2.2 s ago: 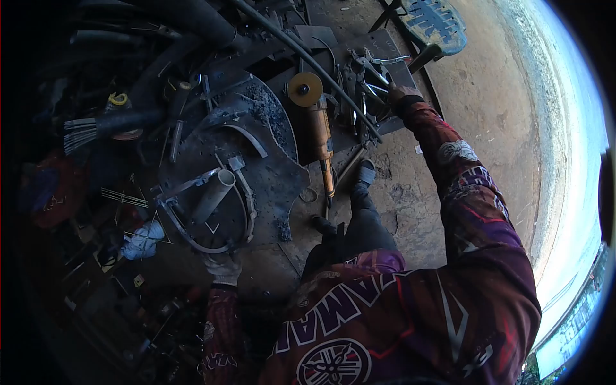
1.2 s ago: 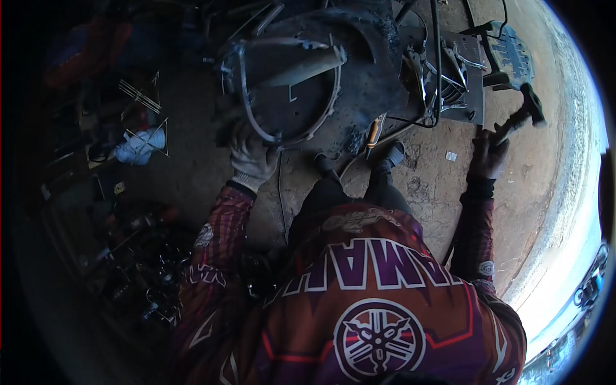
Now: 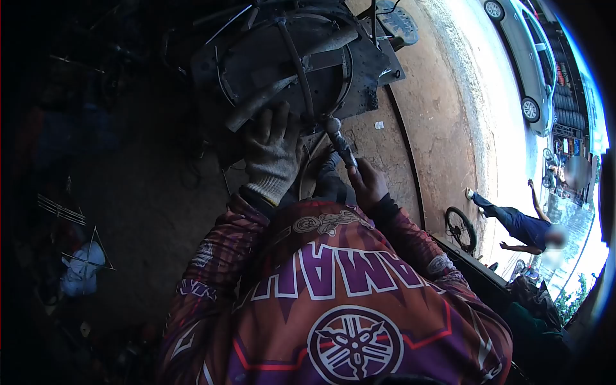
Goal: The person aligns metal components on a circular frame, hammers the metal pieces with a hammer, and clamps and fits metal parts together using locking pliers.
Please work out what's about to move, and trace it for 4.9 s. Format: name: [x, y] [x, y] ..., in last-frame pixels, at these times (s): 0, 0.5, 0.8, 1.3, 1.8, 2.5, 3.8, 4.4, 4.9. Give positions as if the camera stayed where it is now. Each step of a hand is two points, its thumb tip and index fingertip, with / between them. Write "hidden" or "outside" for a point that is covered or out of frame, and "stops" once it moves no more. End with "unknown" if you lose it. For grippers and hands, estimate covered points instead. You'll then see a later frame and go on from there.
ball-peen hammer with metal handle: [342, 146] [342, 141] [340, 139] [334, 137] [333, 137] [390, 138] [359, 119] [359, 114] [367, 113]
left hand: [300, 142]/[293, 115] [298, 141]/[294, 114] [302, 137]/[296, 114] [304, 145]/[299, 117] [313, 143]/[310, 115] [298, 142]/[293, 114] [295, 145]/[291, 113] [296, 143]/[290, 114] [321, 125]/[295, 108]
right hand: [351, 169]/[351, 170] [351, 164]/[352, 163] [348, 162]/[352, 166] [345, 162]/[344, 163] [344, 161]/[345, 163] [385, 158]/[372, 161] [361, 139]/[354, 152] [362, 135]/[356, 147] [374, 132]/[363, 142]

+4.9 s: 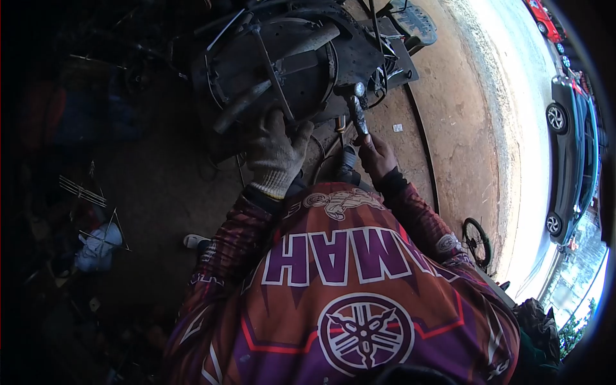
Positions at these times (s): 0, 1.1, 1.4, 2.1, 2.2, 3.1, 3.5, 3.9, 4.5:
ball-peen hammer with metal handle: [359, 115] [332, 114] [329, 109] [369, 86] [367, 80] [351, 48] [337, 32] [337, 28] [340, 38]
left hand: [305, 127]/[280, 110] [311, 112]/[280, 117] [319, 107]/[272, 111] [297, 118]/[271, 119] [303, 121]/[278, 115] [301, 136]/[286, 122] [300, 138]/[289, 127] [313, 144]/[306, 127] [330, 108]/[319, 88]
right hand: [365, 134]/[356, 144] [375, 124]/[377, 124] [369, 119]/[372, 124] [398, 113]/[396, 117] [398, 109]/[395, 110] [368, 72]/[372, 60] [349, 41]/[351, 29] [337, 64]/[340, 49] [297, 104]/[294, 93]

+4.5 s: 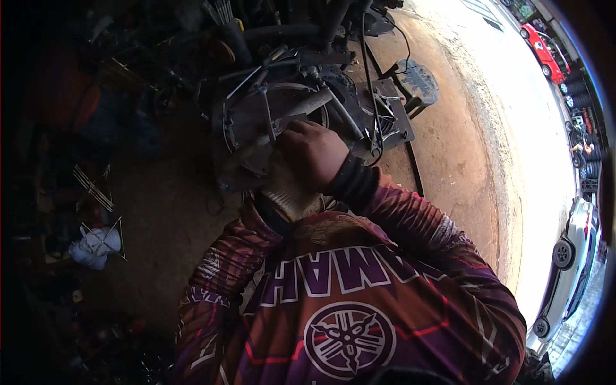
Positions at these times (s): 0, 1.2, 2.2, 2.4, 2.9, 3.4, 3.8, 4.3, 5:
locking pliers with red release lever: [386, 102] [386, 102] [383, 96] [390, 86] [380, 147] [340, 181] [339, 178] [314, 163] [301, 155]
left hand: [315, 163]/[308, 146] [325, 171]/[315, 179] [341, 260]/[332, 259] [333, 263]/[325, 264] [366, 185]/[355, 174] [366, 183]/[352, 166] [366, 191]/[343, 162] [334, 158]/[343, 164] [325, 150]/[342, 161]
right hand: [283, 157]/[281, 148] [405, 131]/[405, 133] [388, 113]/[389, 113] [392, 99]/[391, 103] [408, 185]/[397, 187] [370, 211]/[367, 186] [368, 197]/[353, 182] [358, 174]/[350, 189] [348, 184]/[349, 185]

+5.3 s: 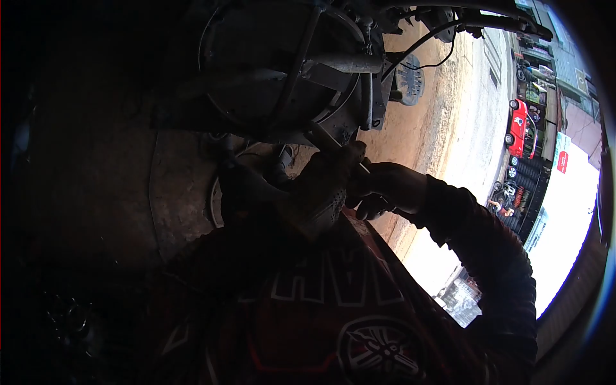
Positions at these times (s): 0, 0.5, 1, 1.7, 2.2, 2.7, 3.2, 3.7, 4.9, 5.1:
ball-peen hammer with metal handle: [367, 77] [367, 77] [367, 77] [401, 129] [345, 152] [333, 138] [333, 147] [335, 145] [372, 84] [372, 84]
locking pliers with red release lever: [341, 152] [346, 160] [354, 169] [371, 186] [357, 179] [366, 182] [350, 182] [341, 182] [366, 177] [360, 177]
left hand: [357, 151]/[366, 175] [348, 139]/[358, 158] [343, 151]/[355, 163] [376, 165]/[376, 170] [352, 166]/[365, 171] [359, 169]/[377, 180] [340, 174]/[361, 179] [332, 171]/[351, 179] [339, 161]/[376, 169] [334, 163]/[366, 168]
right hand: [349, 185]/[345, 189] [366, 197]/[365, 176] [376, 120]/[388, 108] [380, 161]/[392, 152] [355, 173]/[353, 164] [344, 164]/[347, 156] [344, 173]/[347, 163] [346, 172]/[346, 164] [377, 208]/[382, 182] [372, 208]/[380, 188]

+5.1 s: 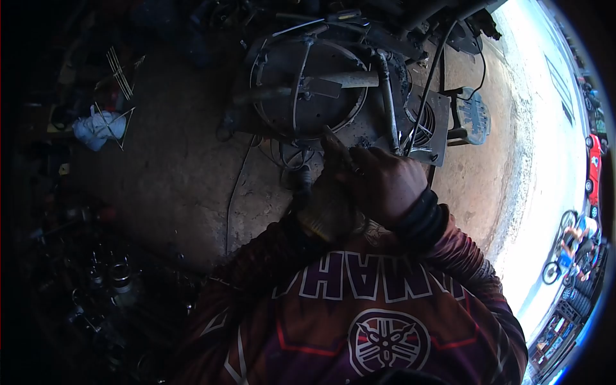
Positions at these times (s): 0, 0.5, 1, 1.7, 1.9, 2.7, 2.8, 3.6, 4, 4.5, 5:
locking pliers with red release lever: [345, 157] [357, 165] [373, 157] [379, 163] [380, 157] [347, 153] [349, 152] [344, 145] [345, 144] [349, 153] [344, 148]
left hand: [329, 151]/[363, 158] [331, 148]/[358, 147] [373, 150]/[367, 148] [376, 150]/[373, 149] [389, 153]/[389, 158] [350, 140]/[360, 152] [351, 143]/[361, 152] [345, 131]/[360, 144] [343, 131]/[357, 147] [341, 129]/[356, 143] [333, 140]/[331, 130]
right hand: [344, 176]/[356, 162] [388, 200]/[386, 180] [407, 194]/[415, 182] [414, 180]/[401, 174] [395, 184]/[388, 182] [356, 171]/[350, 160] [358, 170]/[354, 152] [347, 178]/[344, 176] [343, 169]/[346, 176] [358, 113]/[361, 151] [382, 131]/[396, 124]

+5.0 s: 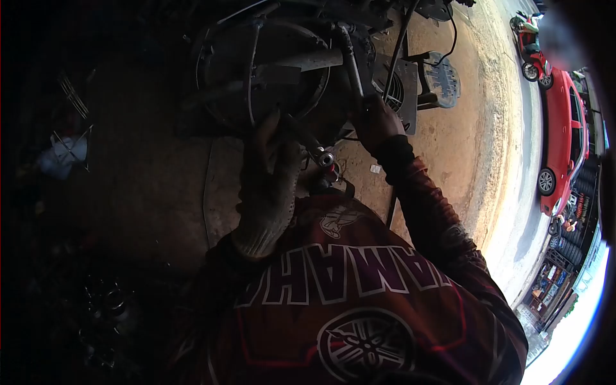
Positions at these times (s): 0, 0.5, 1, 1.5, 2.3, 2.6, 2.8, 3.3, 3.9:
ball-peen hammer with metal handle: [350, 65] [363, 59] [432, 72] [351, 134] [346, 125] [342, 122] [347, 128] [343, 129] [353, 143]
locking pliers with red release lever: [312, 146] [331, 155] [318, 155] [317, 152] [310, 147] stops
left hand: [298, 142]/[294, 126] [346, 143]/[338, 139] [334, 146]/[329, 142] [306, 150]/[297, 142] [296, 152]/[295, 144] [301, 152]/[299, 145] [300, 151]/[296, 145] [299, 153]/[297, 145] [294, 155]/[298, 147]
right hand: [351, 112]/[365, 101] [359, 93]/[361, 99] [413, 116]/[413, 110] [384, 130]/[383, 115] [380, 119]/[381, 105] [375, 113]/[375, 100] [381, 127]/[378, 113] [378, 114]/[379, 103] [384, 131]/[383, 116]

